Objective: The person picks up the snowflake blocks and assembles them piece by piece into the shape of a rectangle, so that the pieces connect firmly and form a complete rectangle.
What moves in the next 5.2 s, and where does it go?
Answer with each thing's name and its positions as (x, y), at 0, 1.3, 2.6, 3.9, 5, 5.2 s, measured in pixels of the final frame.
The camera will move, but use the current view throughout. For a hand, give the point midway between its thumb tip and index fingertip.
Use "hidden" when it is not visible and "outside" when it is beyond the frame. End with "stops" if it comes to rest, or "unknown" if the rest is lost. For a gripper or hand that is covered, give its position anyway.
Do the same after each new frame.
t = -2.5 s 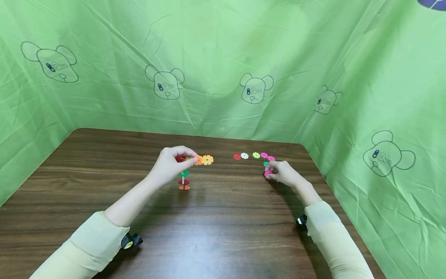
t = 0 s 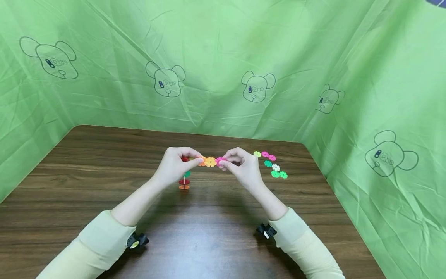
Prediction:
multicolored snowflake block assembly: (187, 174) (189, 177) (203, 194) stops
pink snowflake block: (220, 162) (221, 154) (204, 163) (191, 165) stops
left hand: (202, 160) (204, 156) (200, 163) (185, 169) stops
right hand: (220, 162) (221, 152) (209, 159) (237, 155) stops

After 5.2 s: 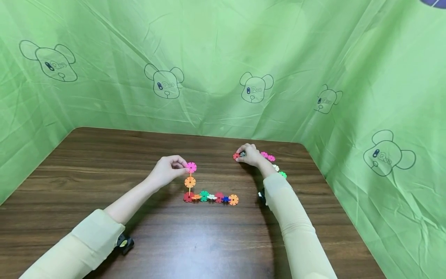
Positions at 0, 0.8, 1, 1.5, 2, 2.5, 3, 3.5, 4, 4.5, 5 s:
red snowflake block: (236, 156) (236, 151) (232, 152) (221, 156) (209, 163) (202, 169) (203, 169) (204, 171) (205, 168) stops
left hand: (186, 170) (187, 168) (187, 169) (188, 168) (190, 167) (191, 168) (193, 170) (195, 171) (194, 170) (192, 170) (190, 169)
right hand: (236, 157) (234, 151) (231, 152) (219, 153) (208, 160) (201, 165) (200, 166) (200, 168) (204, 163) (225, 155) (239, 152)

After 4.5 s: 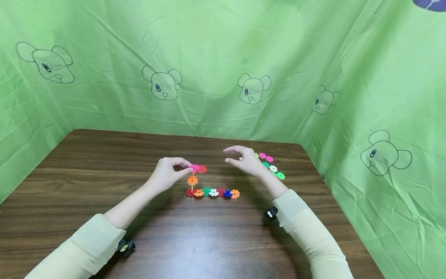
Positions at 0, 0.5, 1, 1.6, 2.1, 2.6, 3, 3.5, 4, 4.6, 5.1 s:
white snowflake block: (241, 157) (241, 157) (241, 157) (242, 158) (241, 158) (237, 154) (228, 153) (217, 161) (209, 169) (207, 169) (206, 171)
right hand: (223, 156) (238, 153) (243, 157) (242, 160) (242, 157) (237, 153) (229, 153) (218, 161) (211, 170) stops

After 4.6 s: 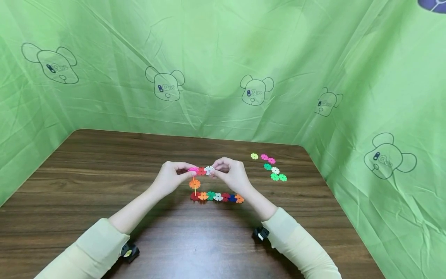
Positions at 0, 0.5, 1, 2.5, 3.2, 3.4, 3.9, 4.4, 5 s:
pink snowflake block: (194, 170) (194, 172) (192, 169) (194, 170) (188, 171) stops
right hand: (210, 171) (210, 173) (212, 171) (206, 167) (222, 161) (232, 158) (250, 154) (253, 156) (252, 158)

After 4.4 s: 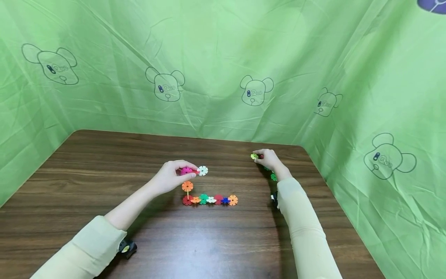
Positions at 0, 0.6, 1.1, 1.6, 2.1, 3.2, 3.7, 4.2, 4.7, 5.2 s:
multicolored snowflake block assembly: (203, 199) (203, 199) (203, 197) (203, 194) (203, 192) (203, 193) (200, 190) (199, 186) stops
pale yellow snowflake block: (254, 157) (253, 157) (248, 151) (238, 150) (223, 159) (211, 170) stops
right hand: (253, 157) (252, 158) (248, 153) (236, 150) (223, 157) (209, 168) stops

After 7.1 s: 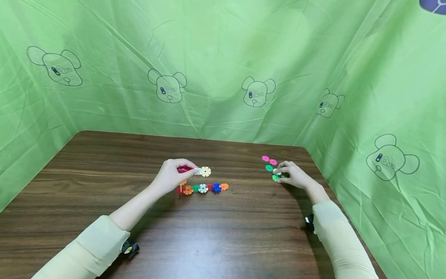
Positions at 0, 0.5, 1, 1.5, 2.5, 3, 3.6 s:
light green snowflake block: (276, 177) (276, 178) (267, 171) (253, 161) (221, 167) (218, 168) (216, 170)
right hand: (276, 178) (277, 178) (268, 170) (255, 161) (224, 169) (220, 169) (218, 172)

